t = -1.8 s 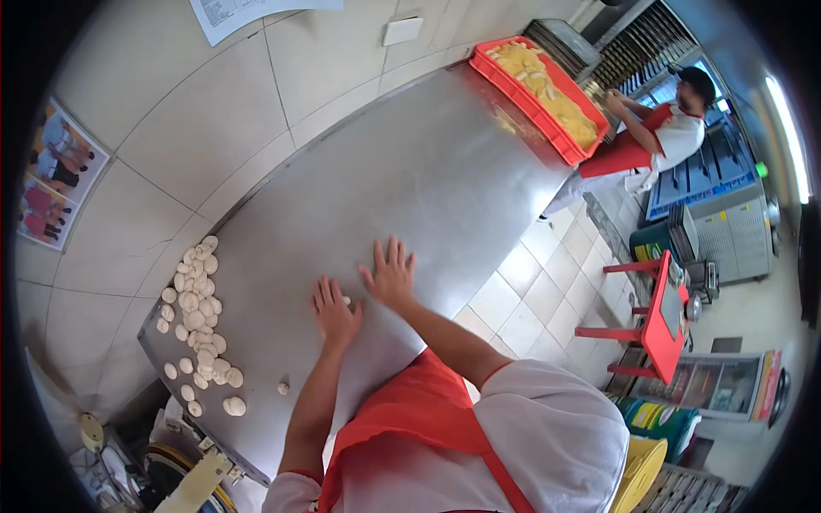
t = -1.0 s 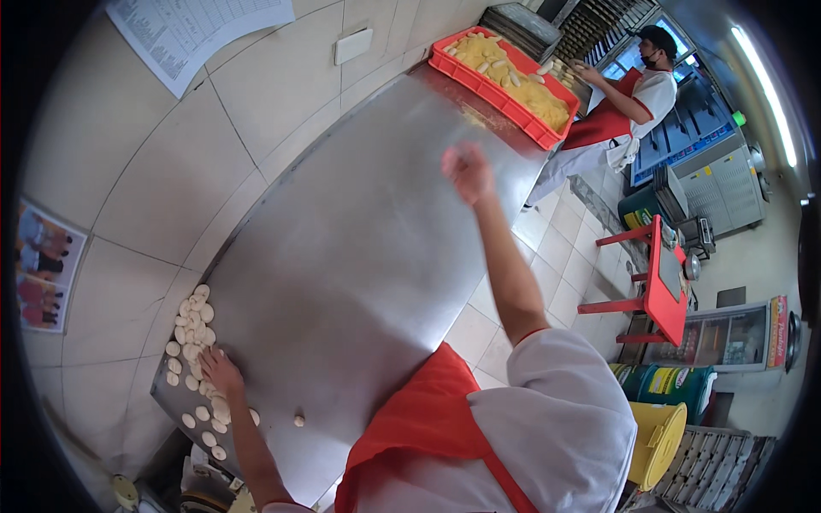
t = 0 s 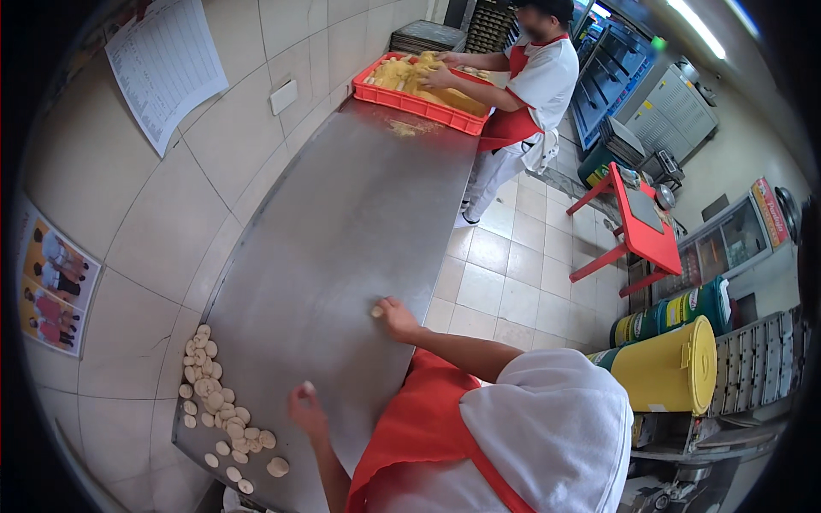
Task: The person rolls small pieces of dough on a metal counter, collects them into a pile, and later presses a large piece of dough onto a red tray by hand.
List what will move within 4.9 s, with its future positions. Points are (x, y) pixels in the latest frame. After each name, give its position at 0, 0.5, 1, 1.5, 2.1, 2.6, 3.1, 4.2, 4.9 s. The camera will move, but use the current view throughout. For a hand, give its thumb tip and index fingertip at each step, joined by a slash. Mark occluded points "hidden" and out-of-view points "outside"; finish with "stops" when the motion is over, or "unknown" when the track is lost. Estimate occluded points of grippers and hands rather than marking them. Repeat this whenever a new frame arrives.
small dough piece: (377, 310) (351, 267) (364, 321) hidden hidden hidden hidden hidden hidden
small dough piece: (308, 389) (315, 367) (322, 347) hidden hidden hidden hidden hidden hidden
small dough piece: hidden hidden hidden hidden (230, 399) (342, 392) (282, 356) hidden hidden
small dough piece: hidden hidden hidden hidden (202, 345) (312, 299) hidden hidden hidden
left hand: (312, 392)/(300, 386) (319, 330)/(289, 317) (331, 347)/(319, 349) (285, 378)/(269, 378) (239, 399)/(228, 400) (353, 395)/(334, 388) (302, 311)/(271, 307) (218, 389)/(213, 386) (327, 355)/(314, 338)
right hand: (383, 323)/(376, 304) (306, 280)/(313, 250) (354, 312)/(361, 314) (403, 103)/(377, 111) (200, 346)/(197, 337) (312, 293)/(312, 293) (289, 279)/(292, 250) (359, 234)/(354, 239) (307, 325)/(308, 337)

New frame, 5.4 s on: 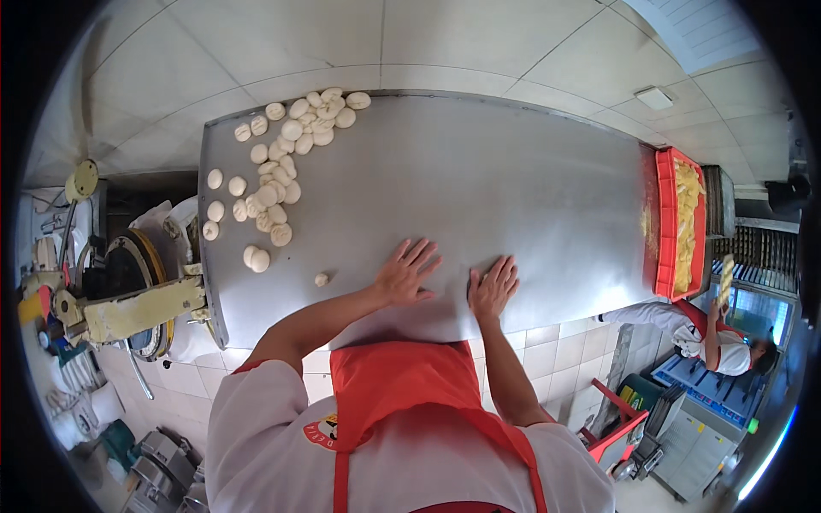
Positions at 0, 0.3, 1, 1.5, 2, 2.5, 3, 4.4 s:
small dough piece: (464, 259) (483, 265) (522, 276) hidden hidden hidden hidden hidden
small dough piece: hidden (468, 229) (527, 283) hidden hidden hidden hidden hidden
small dough piece: hidden hidden hidden (335, 141) (451, 168) (457, 231) (461, 287) hidden
small dough piece: hidden hidden hidden hidden (374, 284) (387, 272) (401, 261) hidden
left hand: (433, 294)/(440, 258) (505, 206)/(494, 167) (458, 236)/(450, 201) (339, 151)/(327, 150) (367, 293)/(367, 276) (441, 221)/(430, 183) (413, 282)/(406, 256) (373, 299)/(375, 288)
right hand: (474, 271)/(504, 256) (515, 180)/(537, 173) (558, 281)/(531, 264) (405, 116)/(402, 123) (453, 168)/(458, 163) (471, 227)/(497, 210) (460, 285)/(465, 282) (468, 262)/(474, 244)

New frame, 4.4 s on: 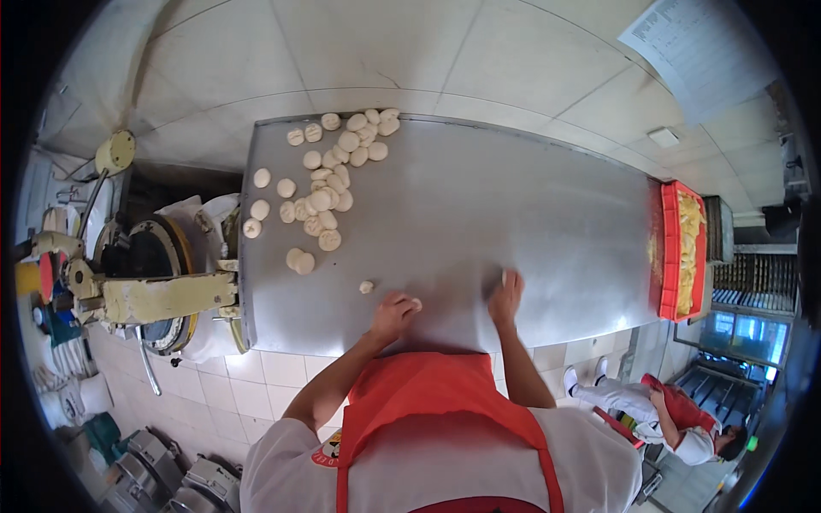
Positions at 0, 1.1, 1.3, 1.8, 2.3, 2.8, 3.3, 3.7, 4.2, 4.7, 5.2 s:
small dough piece: (414, 305) (479, 323) (628, 292) hidden hidden hidden hidden hidden hidden hidden hidden
small dough piece: (505, 276) (485, 324) (633, 296) hidden hidden hidden hidden hidden hidden hidden hidden
small dough piece: hidden hidden hidden (348, 148) (429, 191) (457, 242) (482, 289) (686, 289) hidden hidden hidden
small dough piece: hidden hidden hidden hidden (415, 286) (437, 284) (458, 282) hidden hidden hidden hidden
small dough piece: hidden hidden hidden hidden hidden hidden hidden hidden (391, 240) (524, 304) (513, 296)
small dough piece: hidden hidden hidden hidden hidden hidden hidden hidden (393, 232) (414, 267) (462, 205)
left hand: (413, 313)/(416, 303) (487, 337)/(486, 307) (477, 271)/(476, 236) (346, 158)/(338, 145) (413, 292)/(417, 285) (481, 257)/(477, 223) (463, 290)/(461, 275) (350, 190)/(352, 164) (385, 246)/(391, 233) (417, 278)/(417, 263) (506, 216)/(503, 184)
right hand: (501, 285)/(507, 268) (496, 320)/(488, 311) (641, 325)/(626, 285) (491, 212)/(485, 210) (438, 196)/(433, 182) (495, 233)/(516, 215) (484, 288)/(484, 286) (685, 316)/(675, 291) (414, 229)/(398, 232) (514, 305)/(524, 298) (533, 221)/(553, 215)

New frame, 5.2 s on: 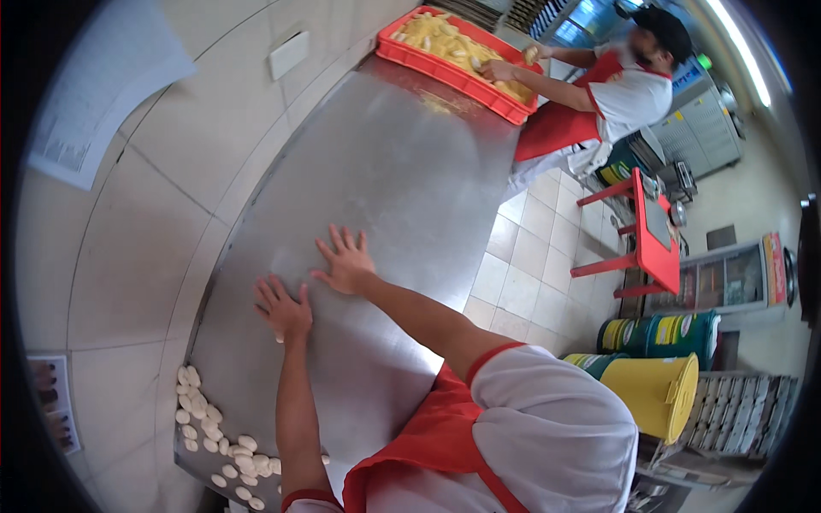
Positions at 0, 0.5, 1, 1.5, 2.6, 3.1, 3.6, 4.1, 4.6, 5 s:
small dough piece: (392, 324) (380, 331) (509, 75) hidden hidden hidden hidden hidden hidden hidden
small dough piece: (280, 337) (336, 340) hidden hidden hidden hidden hidden hidden hidden hidden
small dough piece: hidden hidden hidden (246, 444) hidden (405, 358) hidden hidden hidden hidden
small dough piece: hidden hidden hidden (250, 438) hidden (420, 352) hidden hidden hidden hidden
small dough piece: hidden hidden hidden hidden hidden hidden hidden (329, 366) (343, 305) (357, 256)
small dough piece: hidden hidden hidden hidden hidden hidden hidden (248, 460) (254, 411) (263, 366)
left hand: (309, 292)/(277, 280) (353, 345)/(336, 331) (280, 389)/(247, 392) (255, 443)/(237, 441) (323, 310)/(287, 297) (389, 377)/(361, 359) (232, 476)/(228, 467) (266, 444)/(246, 447) (355, 402)/(329, 396) (270, 312)/(234, 311)
right hand: (321, 273)/(328, 239) (379, 338)/(379, 327) (528, 102)/(489, 94) (254, 432)/(235, 429) (308, 290)/(308, 261) (413, 332)/(401, 336) (380, 195)/(358, 197) (321, 380)/(325, 369) (400, 347)/(398, 321) (301, 260)/(307, 229)

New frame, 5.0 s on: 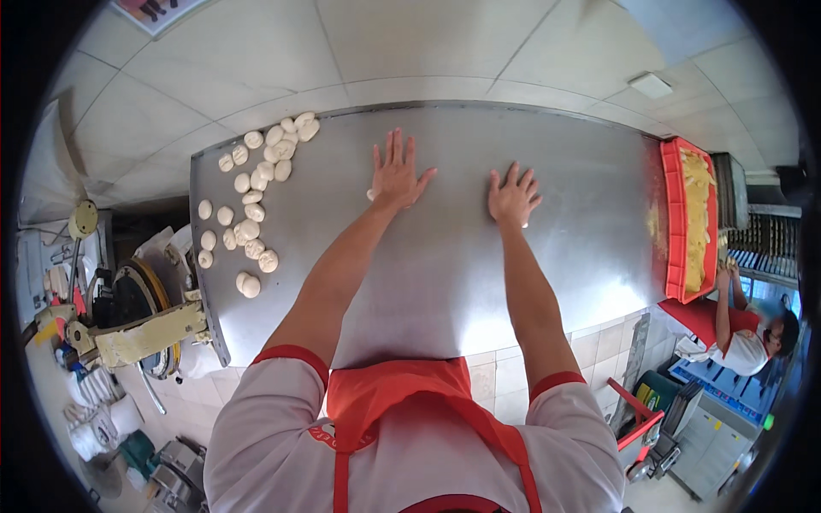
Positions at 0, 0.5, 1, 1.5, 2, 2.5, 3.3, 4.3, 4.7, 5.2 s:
small dough piece: (523, 224) (464, 310) hidden hidden hidden hidden hidden hidden hidden hidden
small dough piece: (372, 194) (452, 284) hidden hidden hidden hidden hidden hidden hidden hidden
small dough piece: hidden hidden (306, 122) (307, 226) hidden hidden hidden hidden hidden hidden
small dough piece: hidden hidden (324, 120) (313, 138) hidden hidden hidden hidden hidden hidden
small dough piece: hidden hidden hidden hidden hidden hidden (303, 128) (388, 304) (427, 305) (476, 305)
left hand: (431, 173)/(408, 138) (452, 299)/(447, 272) (321, 128)/(306, 111) (325, 227)/(316, 222) (400, 314)/(392, 288) (452, 232)/(441, 197) (317, 129)/(297, 115) (399, 306)/(392, 272) (454, 200)/(431, 162) (470, 323)/(476, 285)
right hand: (492, 176)/(518, 167) (481, 302)/(467, 295) (616, 187)/(606, 179) (322, 142)/(322, 130) (452, 323)/(474, 303) (479, 206)/(506, 196) (634, 226)/(623, 214) (460, 324)/(481, 303) (501, 183)/(526, 175) (510, 302)/(488, 292)

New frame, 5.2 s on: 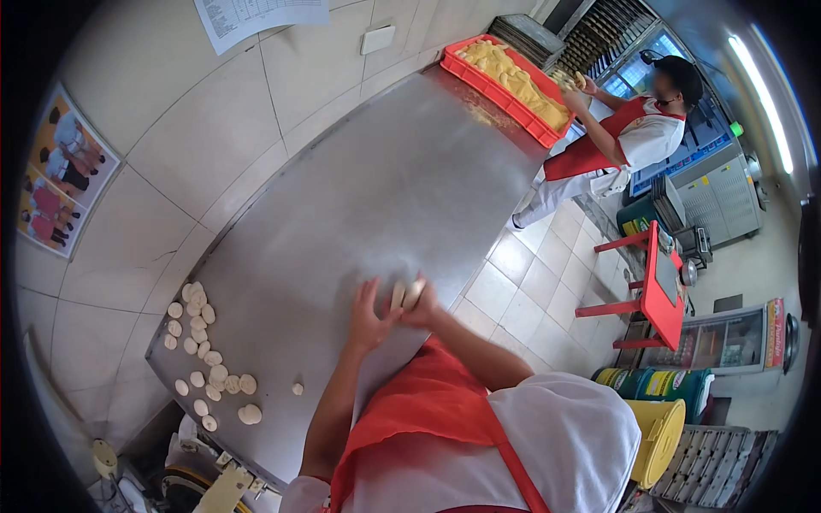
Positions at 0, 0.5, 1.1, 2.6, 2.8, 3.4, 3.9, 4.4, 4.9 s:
small dough piece: hidden (206, 334) (286, 270) hidden hidden hidden hidden hidden hidden
small dough piece: hidden (199, 344) (328, 351) hidden hidden hidden hidden hidden hidden
small dough piece: hidden hidden hidden (188, 303) (190, 296) (339, 292) (381, 246) (427, 197) (472, 152)
small dough piece: hidden hidden hidden hidden hidden (285, 329) (318, 312) (348, 297) (479, 155)
left hand: (398, 309)/(376, 282) (216, 331)/(203, 332) (334, 360)/(322, 348) (201, 303)/(185, 294) (201, 294)/(196, 292) (273, 323)/(275, 321) (362, 343)/(343, 323) (356, 294)/(332, 277) (356, 298)/(331, 279)
right hand: (418, 271)/(395, 280) (361, 173)/(354, 175) (288, 274)/(286, 263) (484, 131)/(469, 130) (372, 229)/(362, 232) (331, 295)/(334, 288) (383, 299)/(388, 270) (356, 249)/(368, 228) (507, 171)/(464, 162)

